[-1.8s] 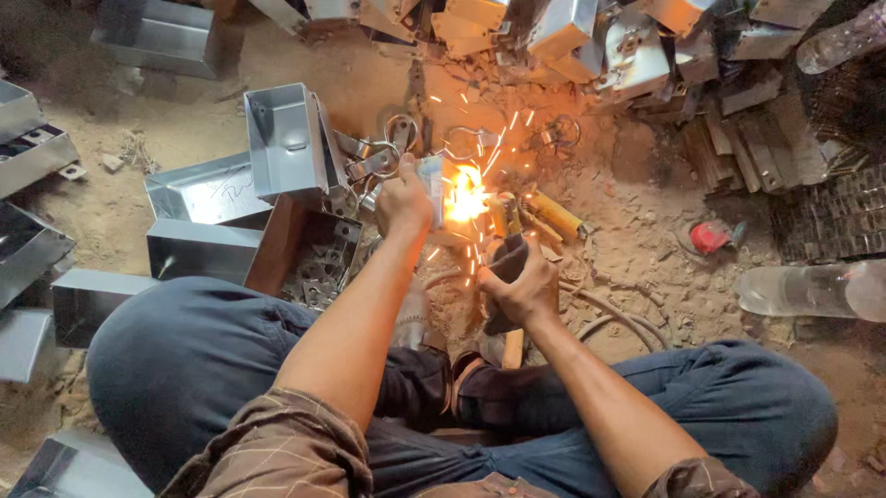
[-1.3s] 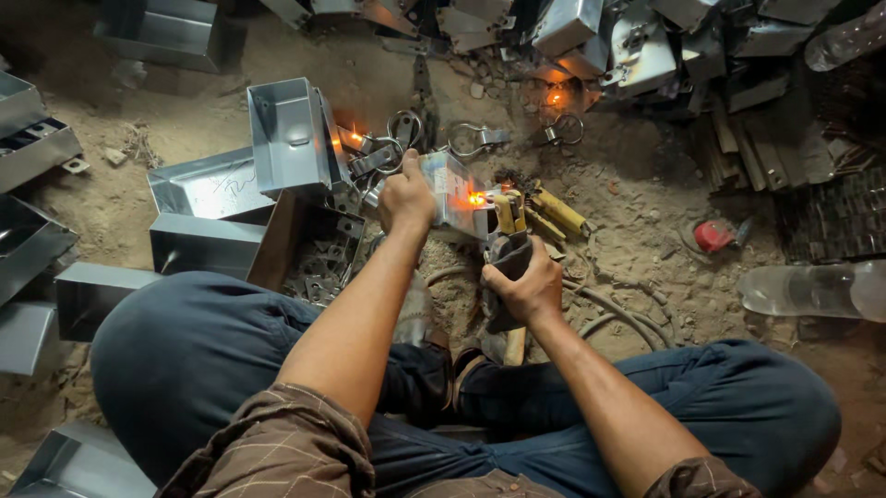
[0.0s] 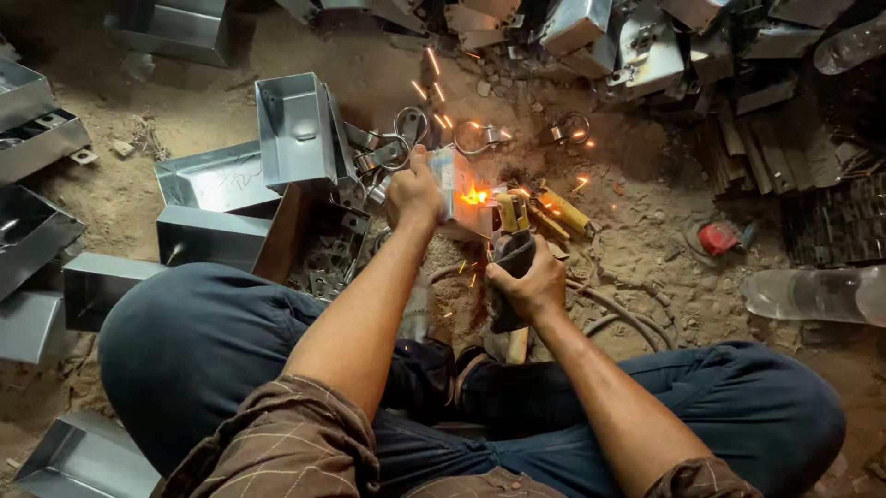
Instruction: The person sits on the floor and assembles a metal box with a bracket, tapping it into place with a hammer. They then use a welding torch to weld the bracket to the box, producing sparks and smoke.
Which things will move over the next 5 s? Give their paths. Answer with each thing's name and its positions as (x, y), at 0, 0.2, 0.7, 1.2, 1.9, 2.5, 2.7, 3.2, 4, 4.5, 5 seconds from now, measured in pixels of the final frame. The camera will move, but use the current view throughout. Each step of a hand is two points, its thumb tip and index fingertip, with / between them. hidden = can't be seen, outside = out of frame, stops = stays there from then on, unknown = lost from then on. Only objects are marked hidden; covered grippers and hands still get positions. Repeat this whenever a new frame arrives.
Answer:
metal box with bracket: (461, 194) (457, 189) (458, 191) (458, 193) (459, 196) (457, 195) (458, 196) (453, 197) (444, 198) (444, 202) (437, 211)
yellow welding electrode holder with rag-wrapped handle: (514, 241) (516, 242) (516, 243) (530, 237) (551, 227) (547, 226) (547, 227) (548, 226) (565, 229) (563, 253) (531, 240)
left hand: (417, 143)/(423, 180) (417, 144)/(424, 182) (417, 144)/(421, 180) (415, 143)/(425, 177) (416, 148)/(425, 183) (417, 147)/(426, 181) (417, 147)/(426, 183) (409, 149)/(415, 184) (393, 157)/(390, 189) (393, 160)/(392, 193) (407, 181)/(405, 202)
right hand: (488, 265)/(517, 245) (492, 268)/(515, 247) (494, 271)/(512, 251) (499, 260)/(523, 241) (520, 241)/(541, 233) (515, 241)/(539, 232) (514, 241)/(538, 233) (515, 241)/(536, 231) (542, 237)/(549, 231) (567, 243)/(546, 248) (530, 235)/(509, 243)

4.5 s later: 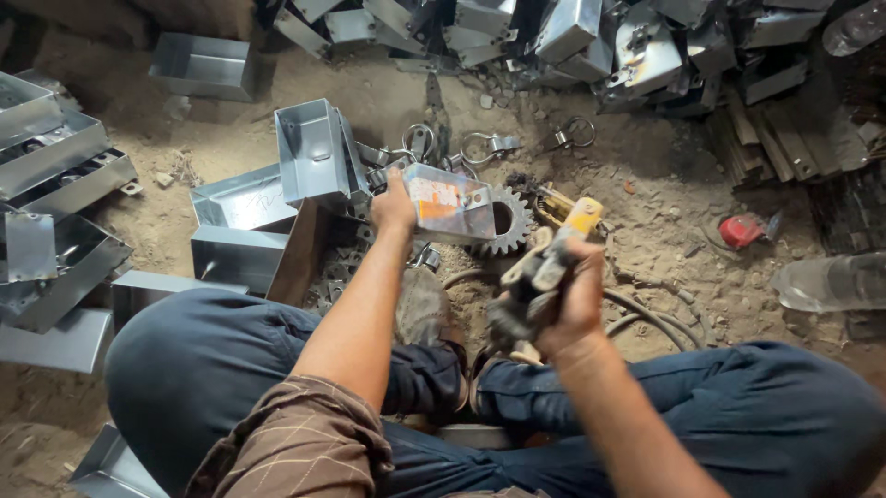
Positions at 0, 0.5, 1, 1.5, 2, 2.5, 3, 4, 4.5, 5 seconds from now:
metal box with bracket: (448, 205) (440, 215) (463, 214) stops
yellow welding electrode holder with rag-wrapped handle: (559, 255) (531, 241) (553, 239) (514, 235) (497, 232) (497, 235) (499, 233) (495, 233) (522, 223) (518, 226)
left hand: (394, 166)/(397, 198) (407, 187)/(408, 207) (423, 191)/(433, 198) (417, 199)/(440, 212) (422, 201)/(450, 212) (422, 204)/(446, 218) (426, 202)/(451, 216) (422, 203)/(445, 210) (425, 201)/(456, 214) (426, 203)/(451, 218)
right hand: (563, 244)/(543, 250) (529, 236)/(509, 245) (549, 235)/(530, 241) (492, 243)/(496, 245) (464, 244)/(490, 244) (466, 244)/(485, 245) (469, 243)/(486, 243) (467, 243)/(478, 242) (491, 231)/(503, 226) (488, 234)/(499, 230)

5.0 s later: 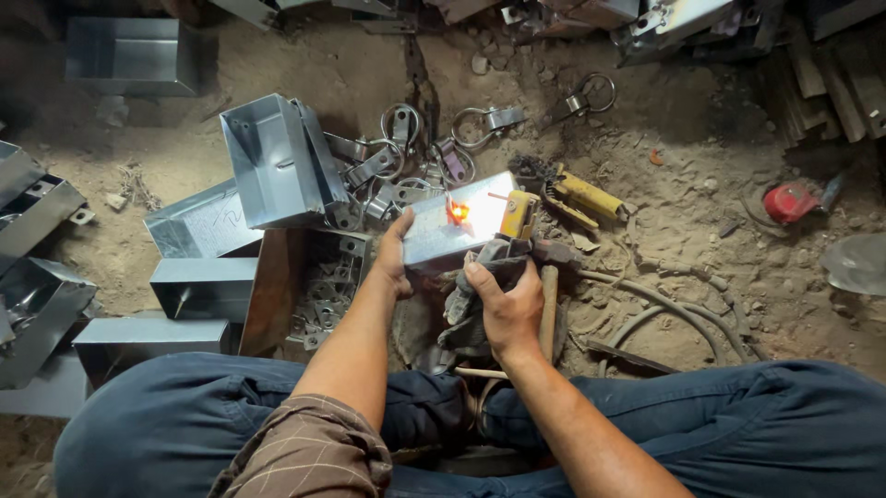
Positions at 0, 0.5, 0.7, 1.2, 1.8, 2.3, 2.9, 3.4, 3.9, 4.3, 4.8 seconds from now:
metal box with bracket: (457, 224) (462, 221) (464, 218) (469, 221) (474, 208) (475, 206) (474, 204) (474, 202) (474, 203) stops
yellow welding electrode holder with rag-wrapped handle: (508, 249) (508, 250) (513, 246) (525, 260) (523, 259) (526, 257) (526, 255) (526, 253) (524, 255) (522, 256) (546, 249)
left hand: (409, 210)/(440, 222) (414, 206)/(442, 213) (417, 206)/(446, 209) (407, 199)/(445, 200) (420, 191)/(457, 196) (424, 194)/(457, 192) (427, 190)/(459, 192) (427, 187)/(459, 185) (452, 181)/(475, 191) (431, 190)/(464, 192) (431, 191)/(464, 198)
right hand: (472, 265)/(487, 252) (475, 261)/(492, 256) (473, 261)/(501, 251) (485, 277)/(508, 268) (478, 273)/(518, 262) (482, 269)/(522, 260) (483, 270)/(525, 257) (484, 264)/(524, 255) (487, 263)/(526, 252) (480, 266)/(515, 253) (505, 260)/(532, 252)

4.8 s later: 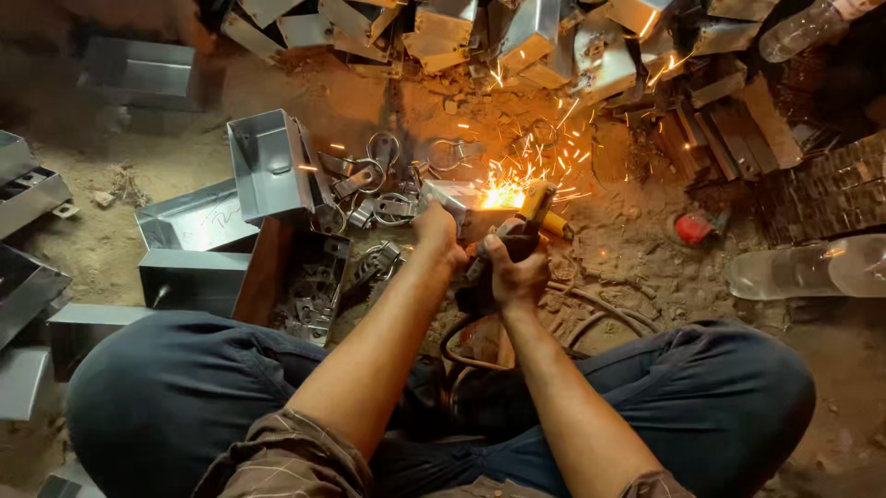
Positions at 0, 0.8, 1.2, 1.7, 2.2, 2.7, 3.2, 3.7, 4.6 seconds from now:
yellow welding electrode holder with rag-wrapped handle: (521, 232) (517, 236) (521, 238) (535, 235) (508, 250) (504, 248) (499, 253) stops
left hand: (427, 193)/(452, 203) (428, 193)/(454, 195) (426, 197)/(450, 194) (415, 179)/(436, 208) (417, 175)/(433, 204) (411, 189)/(427, 214) stops
right hand: (490, 239)/(509, 238) (484, 241)/(512, 236) (487, 242)/(515, 237) (504, 240)/(522, 238) (478, 256)/(496, 256) (475, 255)/(492, 255) (469, 262)/(491, 260) (461, 262)/(508, 242) (465, 260)/(485, 257)

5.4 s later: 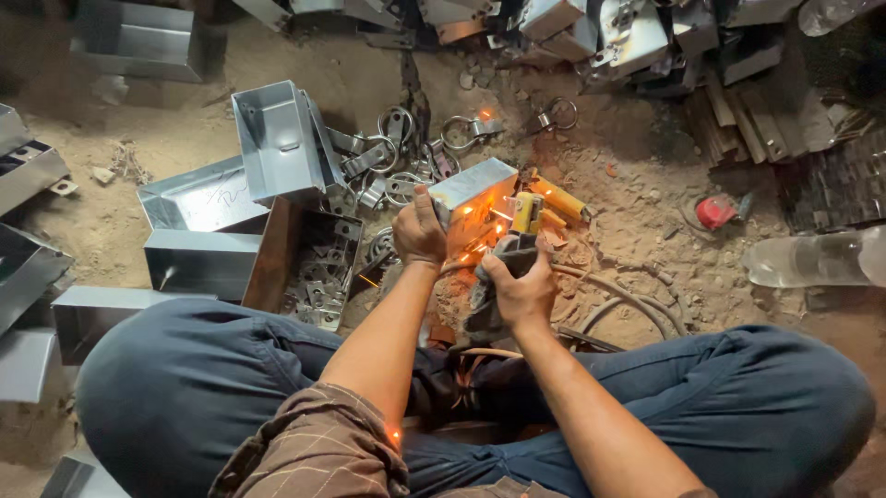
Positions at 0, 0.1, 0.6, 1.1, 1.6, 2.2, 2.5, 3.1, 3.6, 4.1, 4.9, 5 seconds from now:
metal box with bracket: (471, 199) (468, 199) (469, 196) (469, 199) (465, 197) (467, 196) (466, 195) (457, 202) (448, 182) (463, 200) stops
yellow welding electrode holder with rag-wrapped handle: (519, 248) (515, 250) (507, 245) (507, 248) (521, 246) (513, 244) (513, 243) (529, 234) (555, 210) (530, 218) (507, 232) (511, 231)
left hand: (419, 185)/(439, 215) (417, 186)/(435, 210) (416, 184)/(438, 205) (418, 184)/(439, 214) (415, 185)/(443, 221) (414, 184)/(433, 207) (415, 181)/(434, 204) (392, 173)/(411, 194) (375, 168)/(410, 171) (403, 168)/(409, 192) (420, 179)/(429, 181) (421, 180)/(430, 183)
right hand: (486, 259)/(515, 248) (483, 258)/(503, 251) (480, 260)/(509, 247) (479, 262)/(496, 258) (491, 250)/(515, 243) (482, 253)/(499, 242) (480, 253)/(496, 243) (504, 246)/(510, 239) (526, 226)/(538, 216) (501, 230)/(510, 228) (474, 247)/(494, 239) (478, 244)/(498, 236)

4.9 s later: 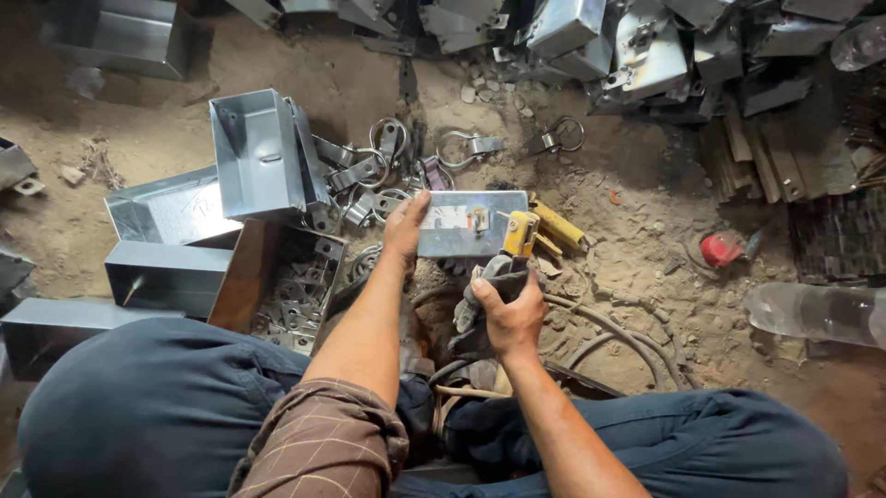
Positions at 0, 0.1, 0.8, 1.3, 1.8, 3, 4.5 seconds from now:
left hand: (423, 195)/(432, 197) (423, 196)/(432, 199) (430, 196)/(431, 218) (513, 295)/(463, 258) (535, 325)/(474, 285) stops
right hand: (475, 280)/(497, 272) (480, 279)/(502, 269) (486, 282)/(505, 273) stops

